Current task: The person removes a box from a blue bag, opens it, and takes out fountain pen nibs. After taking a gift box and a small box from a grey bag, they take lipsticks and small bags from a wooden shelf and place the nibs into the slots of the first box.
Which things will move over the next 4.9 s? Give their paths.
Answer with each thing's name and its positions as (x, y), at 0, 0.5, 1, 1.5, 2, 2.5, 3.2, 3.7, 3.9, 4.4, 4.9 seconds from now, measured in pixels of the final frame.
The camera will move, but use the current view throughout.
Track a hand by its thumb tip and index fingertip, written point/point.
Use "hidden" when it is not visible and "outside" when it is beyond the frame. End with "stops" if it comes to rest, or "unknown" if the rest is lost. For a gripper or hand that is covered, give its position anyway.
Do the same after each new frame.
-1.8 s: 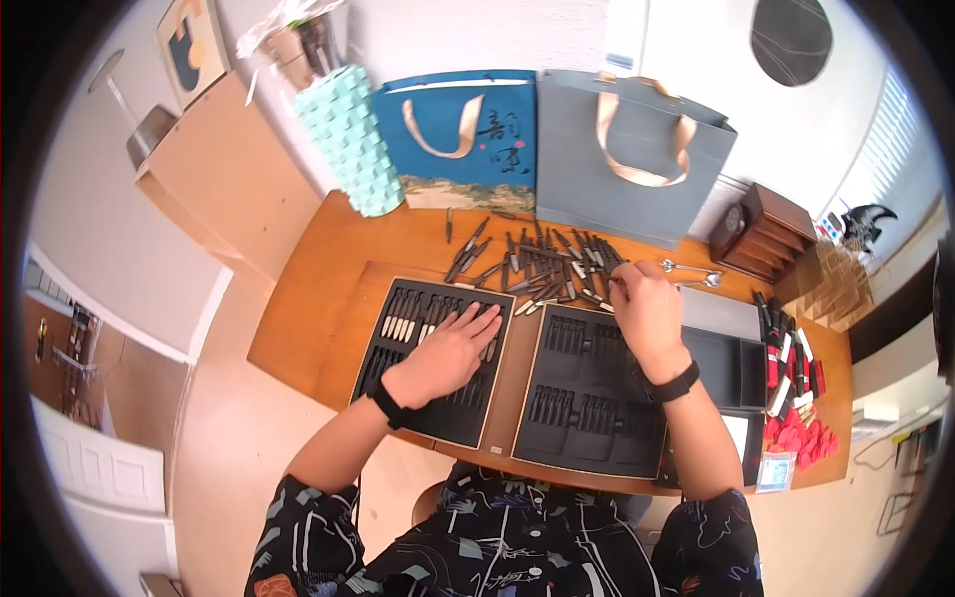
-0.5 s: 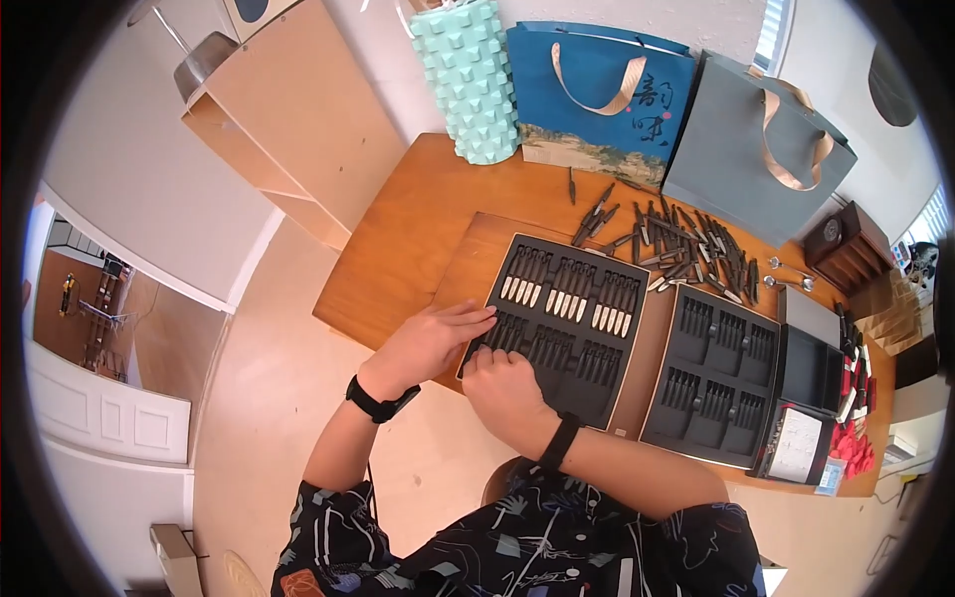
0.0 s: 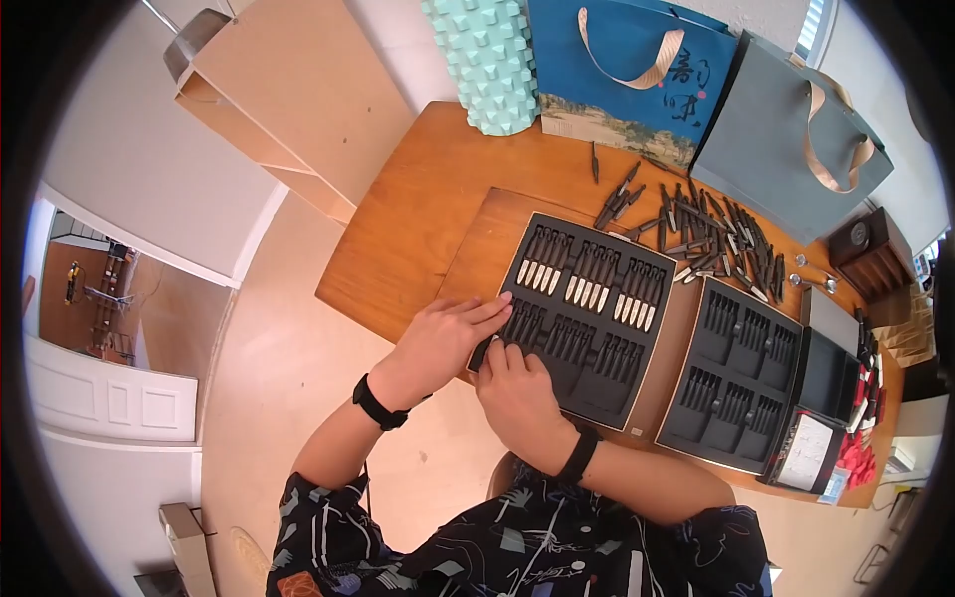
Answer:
black and silver pen nib: hidden hidden hidden (677, 221) (619, 240) (564, 284) (496, 335) (496, 336) stops
left hand: (475, 358)/(504, 312) (466, 343)/(506, 312) (497, 353)/(512, 313) (493, 360)/(501, 335) (495, 333)/(504, 311) (496, 316)/(510, 299) (485, 339)/(519, 312) (474, 367)/(518, 318) (472, 368)/(516, 319) (615, 284)/(628, 265) (690, 262)/(691, 244)
right hand: (490, 383)/(496, 367) (493, 388)/(504, 372) (699, 255)/(694, 250) (691, 250)/(683, 248) (652, 273)/(643, 255) (511, 374)/(510, 366) (503, 376)/(502, 367) (505, 386)/(510, 374) (506, 392)/(513, 377) (542, 408)/(532, 373) (626, 401)/(625, 382)

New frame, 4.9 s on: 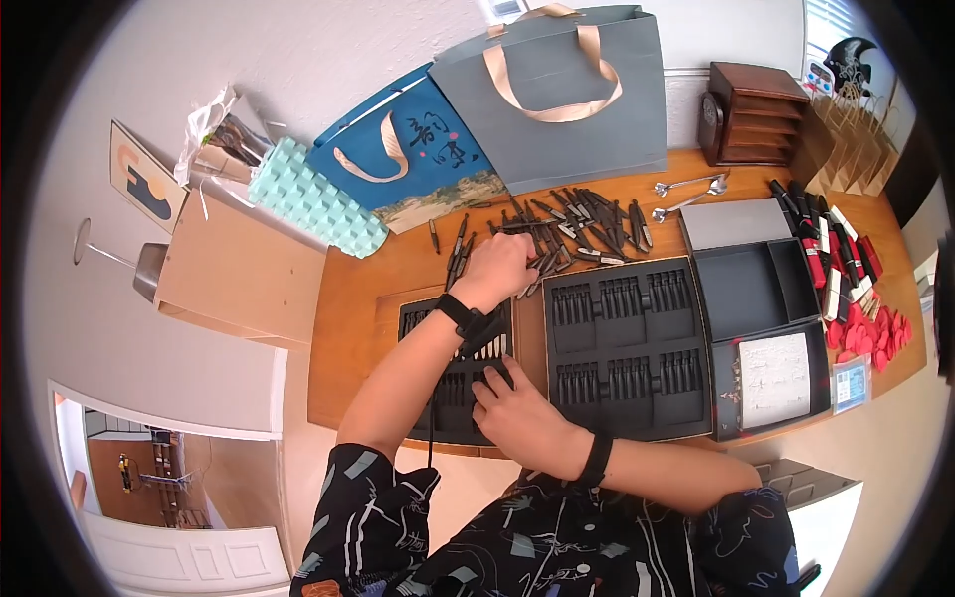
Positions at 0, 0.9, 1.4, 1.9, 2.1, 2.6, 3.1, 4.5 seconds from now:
black and silver pen nib: (534, 263) (461, 329) (404, 383) (404, 397) (406, 397) (413, 399) (415, 406) (416, 410)
left hand: (529, 274)/(525, 257) (464, 326)/(473, 300) (401, 385)/(405, 367) (399, 384)/(392, 367) (405, 387)/(397, 368) (413, 389)/(401, 366) (417, 388)/(401, 365) (452, 259)/(454, 240)
right hand: (496, 421)/(491, 406) (481, 364)/(464, 347) (413, 419)/(402, 406) (419, 427)/(417, 418) (416, 431)/(414, 422) (419, 430)/(421, 428) (425, 442)/(421, 421) (463, 412)/(449, 397)

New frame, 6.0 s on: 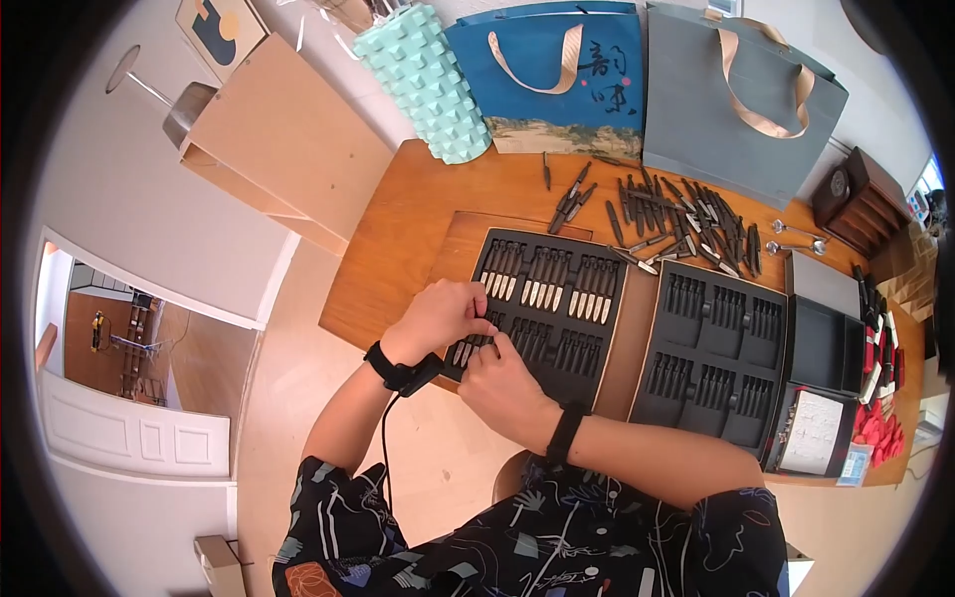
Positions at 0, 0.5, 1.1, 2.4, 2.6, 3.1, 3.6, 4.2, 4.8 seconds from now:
left hand: (490, 328)/(475, 314) (491, 331)/(473, 312) (493, 333)/(476, 312) (488, 307)/(490, 298) (490, 313)/(487, 298) (499, 335)/(487, 305) (501, 336)/(489, 305) (514, 322)/(505, 299) (647, 239)/(644, 229)
right hand: (487, 383)/(489, 372) (484, 400)/(491, 386) (631, 284)/(627, 269) (497, 374)/(496, 359) (495, 381)/(496, 368) (493, 387)/(496, 376) (489, 407)/(494, 378) (529, 416)/(518, 381) (663, 386)/(671, 363)

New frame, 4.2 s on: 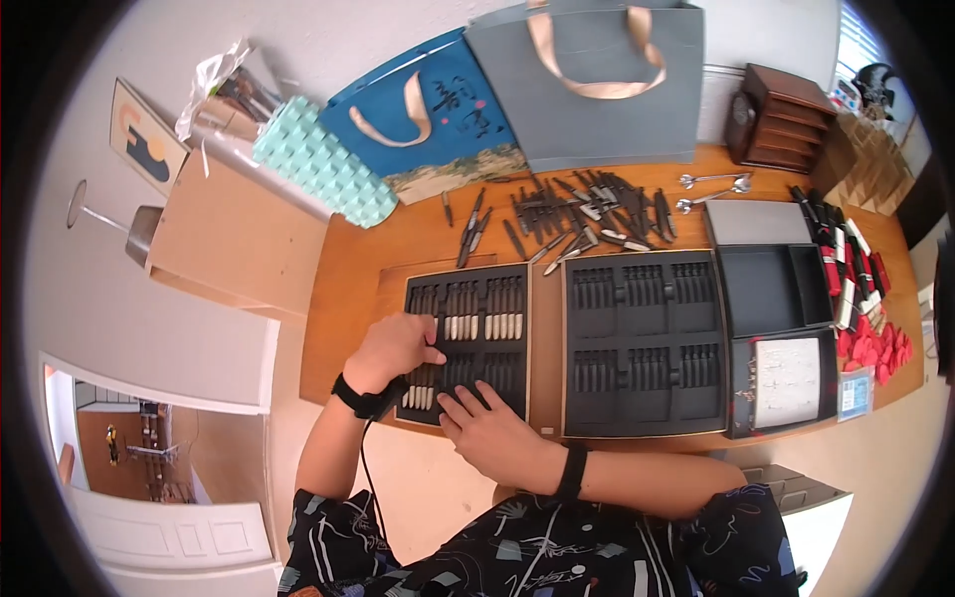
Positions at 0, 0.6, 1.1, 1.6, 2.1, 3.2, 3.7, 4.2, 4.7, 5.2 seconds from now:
black and silver pen nib: hidden (549, 237) (521, 290) (427, 343) (424, 380) (436, 383) (443, 387) stops
black and silver pen nib: hidden hidden hidden hidden hidden hidden hidden hidden (589, 228) (545, 222)
left hand: (441, 358)/(428, 340) (546, 244)/(542, 235) (522, 288)/(534, 250) (434, 341)/(444, 320) (429, 358)/(422, 339) (443, 370)/(427, 346) (445, 370)/(435, 337) (445, 368)/(429, 342) stops
right hand: (470, 438)/(452, 409) (585, 382)/(589, 358) (541, 342)/(529, 312) (437, 377)/(428, 371) (438, 402)/(432, 396) (438, 414)/(432, 402) (448, 425)/(447, 408) (462, 391)/(464, 379) (615, 230)/(602, 223) (578, 233)/(567, 230)

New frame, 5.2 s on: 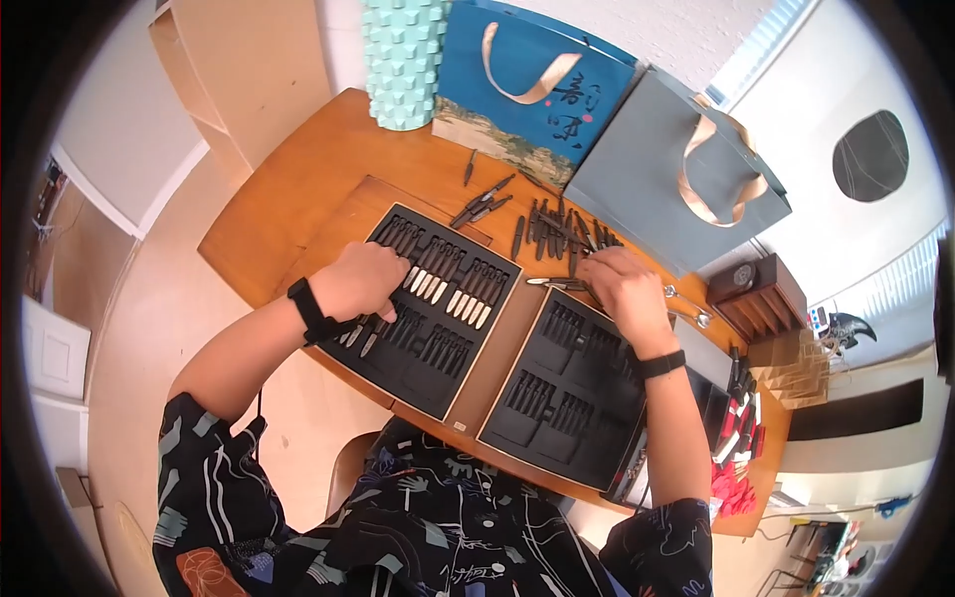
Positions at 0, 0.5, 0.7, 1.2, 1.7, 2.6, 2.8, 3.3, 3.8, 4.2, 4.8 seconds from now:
black and silver pen nib: (582, 257) (380, 335) (379, 337) (380, 339) stops
black and silver pen nib: hidden hidden hidden hidden hidden (504, 215) (454, 263) (395, 336) (393, 344) stops
left hand: (385, 318)/(385, 280) (392, 310)/(389, 284) (396, 306)/(387, 285) (394, 328)/(390, 285) (396, 322)/(391, 278) (515, 215)/(511, 202) (479, 264)/(481, 256) (414, 323)/(415, 299) (407, 336)/(402, 286) (405, 331)/(404, 285) (461, 238)/(446, 224)
right hand: (593, 281)/(587, 273) (398, 364)/(389, 343) (387, 367)/(381, 345) (378, 375)/(376, 355) (373, 387)/(383, 382) (399, 382)/(399, 355) (441, 369)/(443, 326) (394, 385)/(395, 364) (388, 389)/(389, 374) (384, 395)/(391, 375) (389, 408)/(398, 386)

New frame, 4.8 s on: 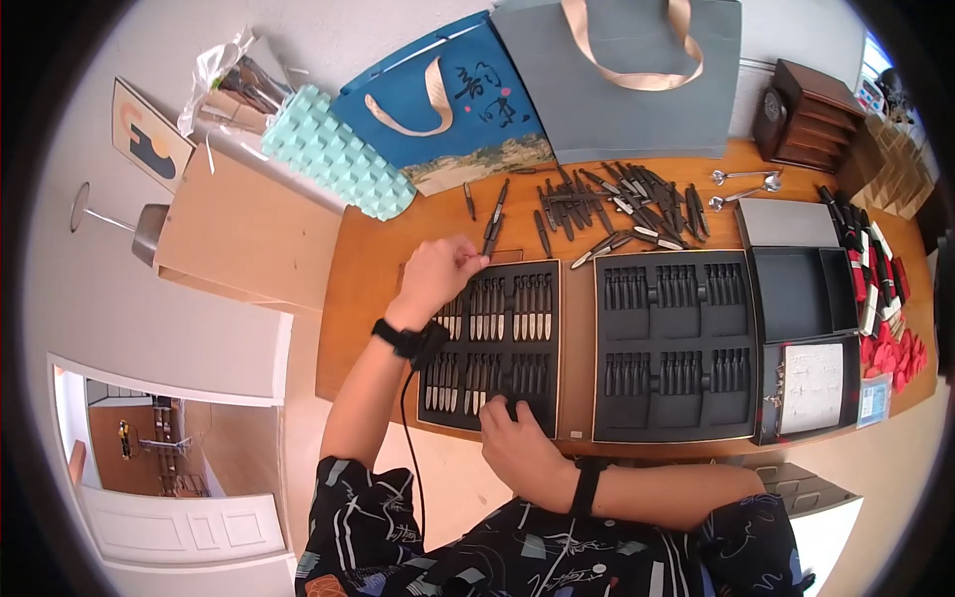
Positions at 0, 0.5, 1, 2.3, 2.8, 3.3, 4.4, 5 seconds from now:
black and silver pen nib: (489, 245) (507, 241) (496, 390) (489, 387) (490, 385) (491, 382) hidden hidden
black and silver pen nib: hidden hidden (479, 235) (479, 235) (479, 235) (479, 235) (493, 388) (496, 386)
left hand: (489, 269)/(471, 267) (504, 239)/(498, 243) (495, 380)/(499, 383) (490, 367)/(470, 349) (493, 374)/(471, 346) (488, 291)/(467, 284) (496, 373)/(497, 353) (500, 379)/(480, 349)
right hand: (502, 447)/(503, 425) (506, 442)/(502, 422) (523, 425)/(506, 397) (495, 429)/(491, 410) (494, 440)/(492, 414) (501, 443)/(499, 412) (509, 435)/(497, 411) (499, 430)/(495, 413)

